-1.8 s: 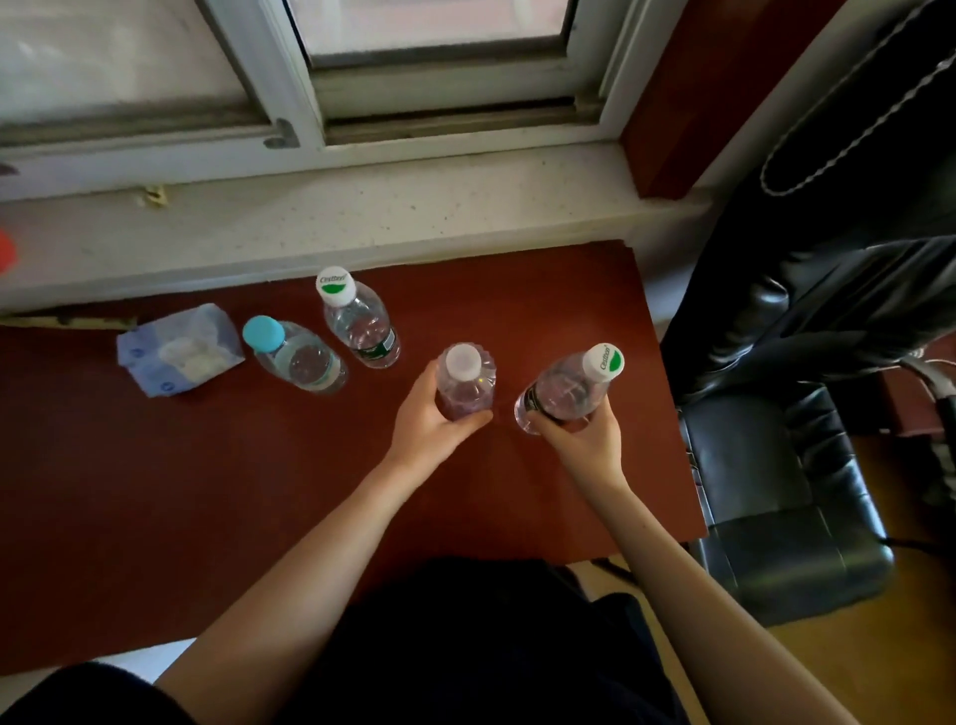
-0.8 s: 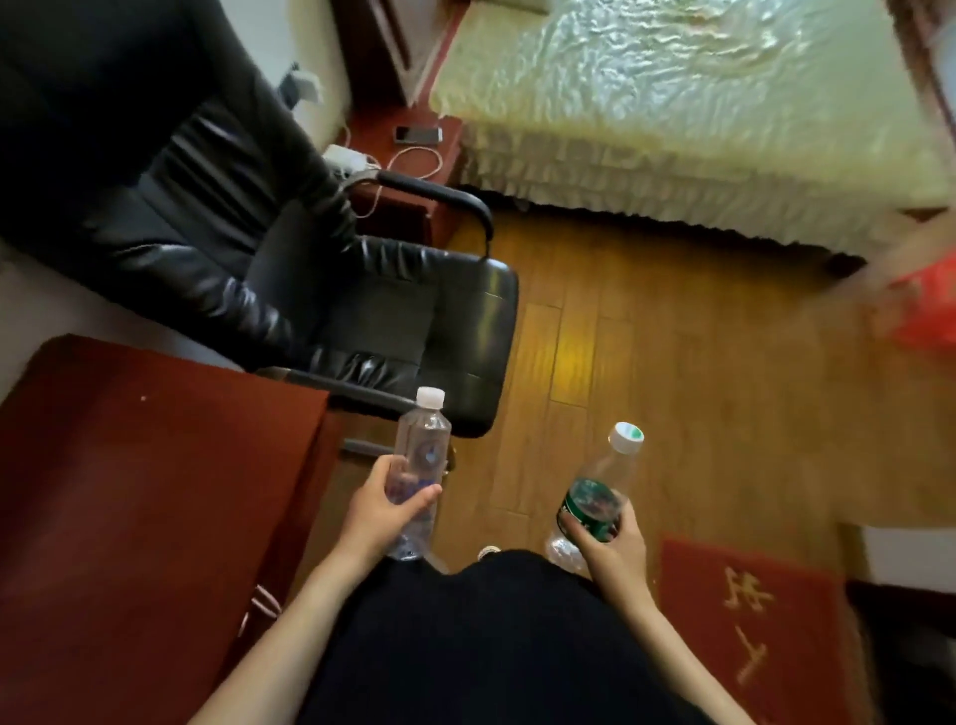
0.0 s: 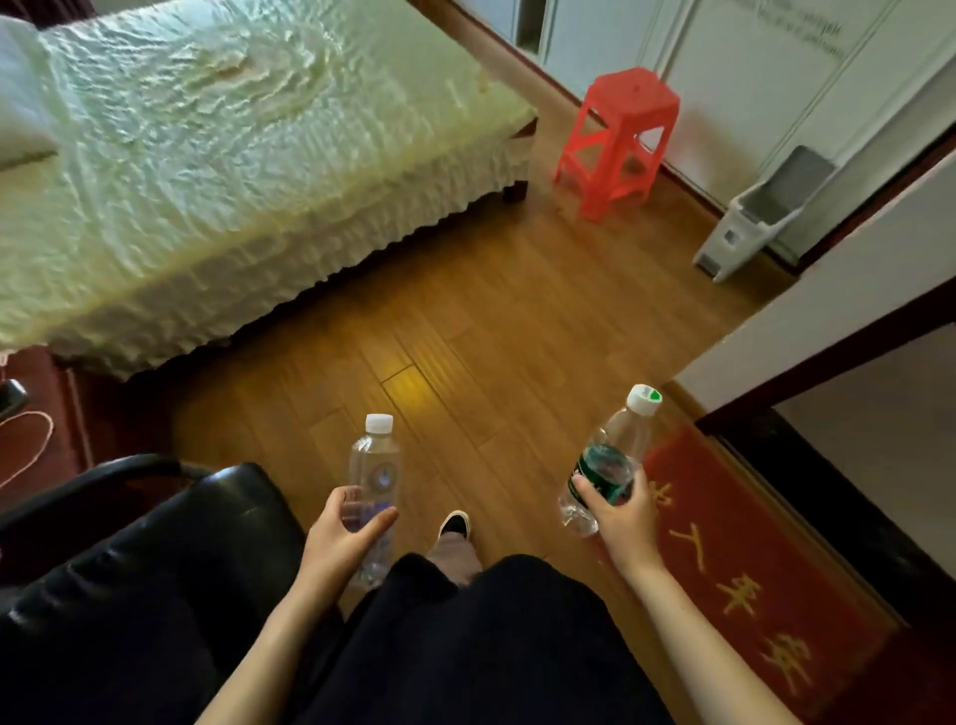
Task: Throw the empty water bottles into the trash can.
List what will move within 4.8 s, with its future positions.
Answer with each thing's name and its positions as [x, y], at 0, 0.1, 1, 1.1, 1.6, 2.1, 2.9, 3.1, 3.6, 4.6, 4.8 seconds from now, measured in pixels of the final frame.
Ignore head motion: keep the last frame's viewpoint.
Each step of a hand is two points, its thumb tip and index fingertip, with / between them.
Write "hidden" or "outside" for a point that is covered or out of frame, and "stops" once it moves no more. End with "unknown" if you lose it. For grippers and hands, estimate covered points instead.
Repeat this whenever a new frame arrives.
clear square bottle with white cap: [373, 498] [389, 438] [578, 164] [582, 151] [695, 50] [773, 50] [803, 146] [781, 189] [764, 225] hidden hidden
green-label water bottle with white and green cap: [606, 463] [612, 437] [732, 182] [735, 168] [798, 120] [870, 106] [850, 161] [826, 190] [816, 208] [763, 206] [754, 213]
left hand: [397, 511]/[371, 492] [412, 448]/[390, 430] [594, 170]/[574, 167] [598, 157]/[579, 155] [705, 54]/[690, 55] [784, 51]/[766, 53] [808, 149]/[800, 147] [785, 190]/[779, 189] [766, 225]/[759, 222] [747, 193]/[746, 194] [747, 194]/[745, 194]
right hand: [575, 483]/[601, 458] [578, 451]/[605, 429] [708, 187]/[729, 183] [713, 171]/[732, 171] [773, 120]/[794, 130] [846, 105]/[866, 118] [830, 158]/[848, 164] [808, 187]/[822, 194] [794, 207]/[810, 208] [750, 205]/[761, 212] [742, 211]/[752, 218]

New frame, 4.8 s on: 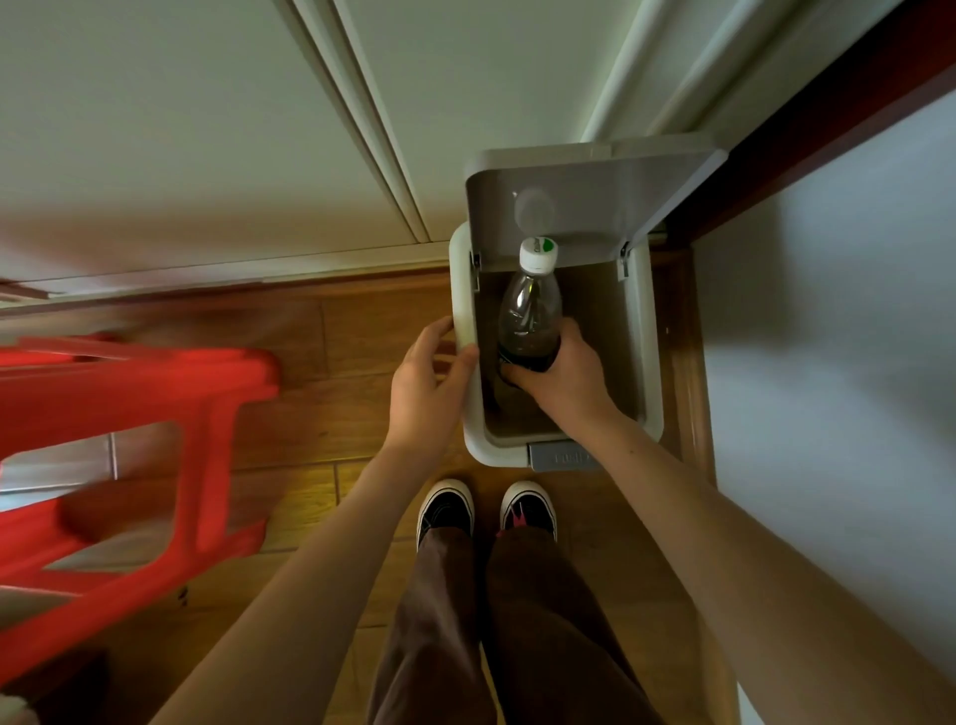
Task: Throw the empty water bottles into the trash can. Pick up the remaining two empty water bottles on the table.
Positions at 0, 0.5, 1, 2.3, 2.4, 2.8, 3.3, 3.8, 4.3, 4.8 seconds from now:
green-label water bottle with white and green cap: [527, 326] [515, 372] [515, 372] hidden hidden hidden hidden hidden hidden hidden
left hand: [469, 346]/[455, 316] [443, 360]/[445, 331] unknown
right hand: [503, 367]/[534, 328] [593, 356]/[602, 322] unknown

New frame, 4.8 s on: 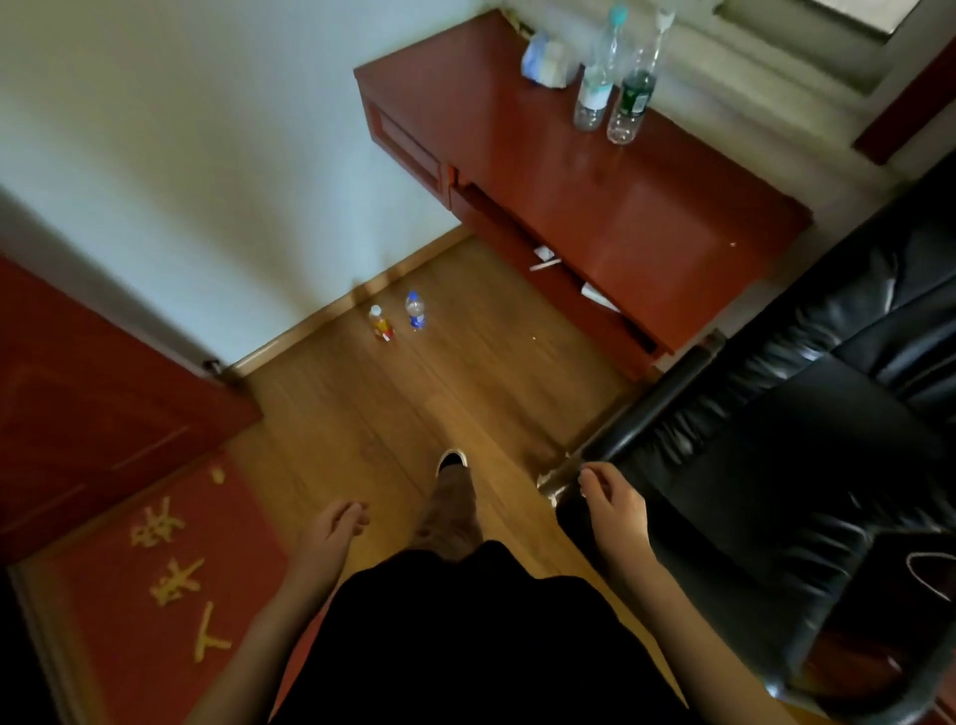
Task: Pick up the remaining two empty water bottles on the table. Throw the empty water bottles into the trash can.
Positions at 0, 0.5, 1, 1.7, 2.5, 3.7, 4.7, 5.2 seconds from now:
water bottle with turquoise cap: [599, 78] [599, 78] [599, 78] [599, 78] [592, 31] [592, 410] outside hidden
green-label water bottle with white cap: [635, 90] [635, 90] [635, 90] [635, 90] [649, 84] [413, 500] outside outside
left hand: [357, 505]/[374, 509] [405, 231]/[418, 239] [439, 154]/[452, 157] [584, 90]/[584, 66] [587, 35]/[591, 49] [566, 411]/[583, 417] outside unknown
right hand: [585, 471]/[575, 471] [579, 300]/[573, 304] [592, 161]/[585, 164] [611, 85]/[655, 84] [616, 71]/[652, 90] [432, 467]/[419, 497] outside outside

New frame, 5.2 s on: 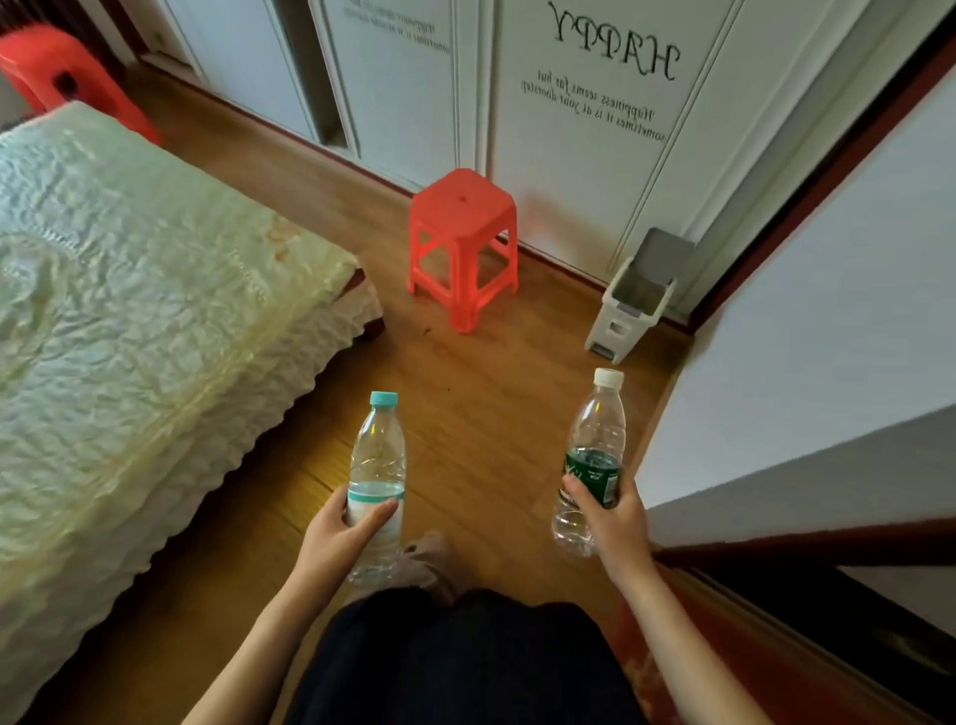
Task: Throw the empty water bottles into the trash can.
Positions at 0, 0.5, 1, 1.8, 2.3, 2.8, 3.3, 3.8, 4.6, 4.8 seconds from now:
water bottle with turquoise cap: [376, 487] [466, 239] [584, 163] [673, 205] [657, 288] [645, 303] stops
green-label water bottle with white cap: [592, 463] [626, 280] [704, 226] [735, 214] [691, 287] [688, 296] [666, 266] [635, 288] [639, 268] [639, 268]
left hand: [397, 502]/[384, 488] [479, 243]/[469, 243] [594, 166]/[587, 166] [680, 207]/[670, 205] [656, 293]/[653, 285] [642, 309]/[639, 300] [623, 268]/[624, 262] [620, 273]/[618, 272] [670, 167]/[669, 175] [686, 112]/[684, 128]
right hand: [567, 480]/[584, 462] [605, 289]/[625, 292] [681, 231]/[698, 239] [720, 209]/[732, 227] [674, 286]/[687, 294] [672, 298]/[683, 304] [650, 267]/[662, 273] [621, 291]/[632, 294] [713, 197]/[714, 202] [745, 159]/[744, 164]

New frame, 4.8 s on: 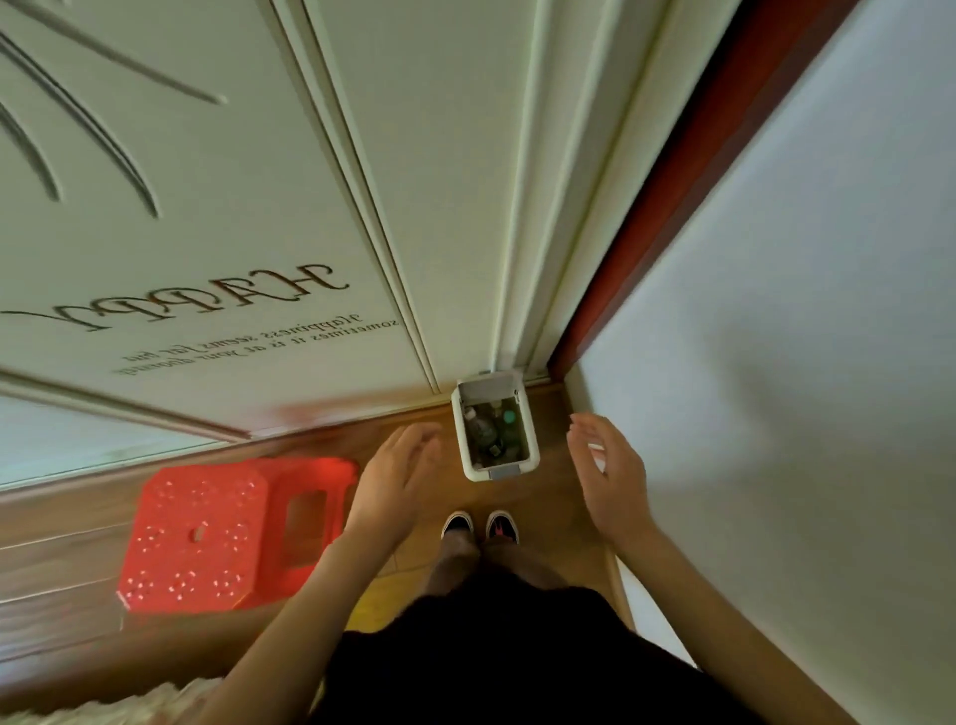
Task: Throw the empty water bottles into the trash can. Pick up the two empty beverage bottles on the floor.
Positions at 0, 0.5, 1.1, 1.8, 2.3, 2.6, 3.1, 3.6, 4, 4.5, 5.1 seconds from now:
left hand: [436, 444]/[445, 429] [443, 507]/[452, 502] [668, 473]/[669, 464] [623, 655]/[619, 654] outside outside outside outside outside outside unknown
right hand: [572, 434]/[568, 420] [668, 530]/[656, 524] [785, 687]/[782, 667] outside outside outside outside outside unknown

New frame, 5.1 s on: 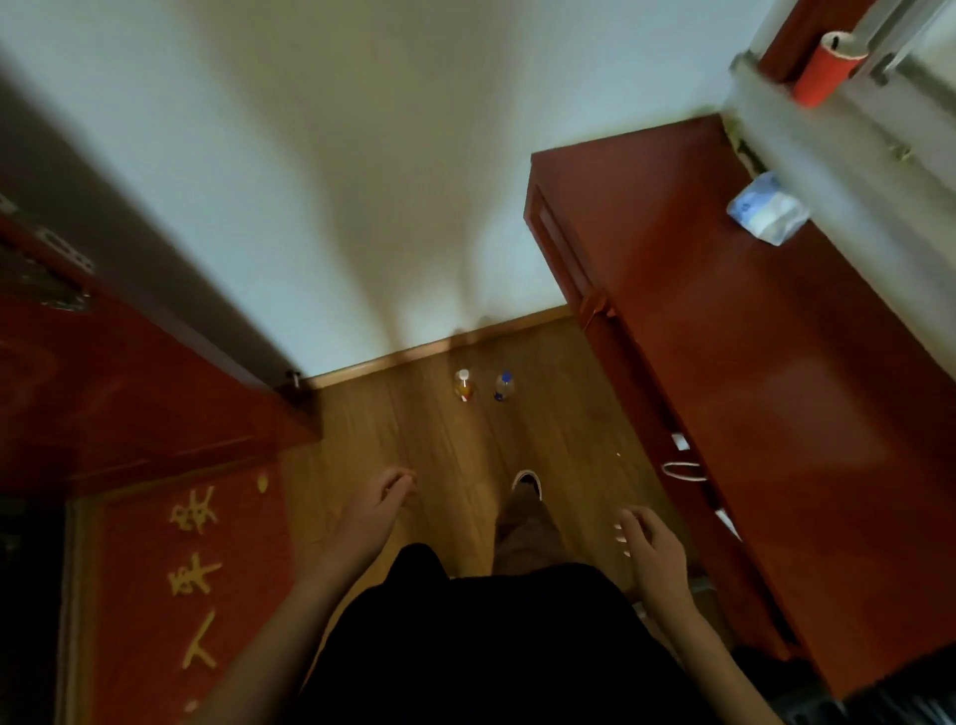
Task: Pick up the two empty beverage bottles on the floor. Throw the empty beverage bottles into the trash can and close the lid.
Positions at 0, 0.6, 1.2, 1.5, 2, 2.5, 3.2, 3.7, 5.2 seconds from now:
yellow and red beverage bottle: [465, 386] [465, 386] [465, 386] [465, 386] [454, 382] [391, 298] [300, 409] [374, 619] outside
Pepsi bottle with blue cap: [503, 387] [503, 387] [503, 387] [503, 387] [507, 379] [491, 288] [429, 285] [384, 421] outside
left hand: [409, 478]/[424, 483] [441, 377]/[452, 378] [452, 397]/[437, 384] [465, 400]/[454, 382] [461, 393]/[452, 378] [412, 316]/[385, 296] [318, 407]/[302, 419] [378, 626]/[378, 619] outside
right hand: [621, 515]/[609, 519] [558, 327]/[551, 329] [504, 396]/[517, 377] [494, 406]/[499, 387] [492, 396]/[498, 383] [473, 316]/[480, 294] [438, 293]/[438, 298] [402, 422]/[398, 421] outside

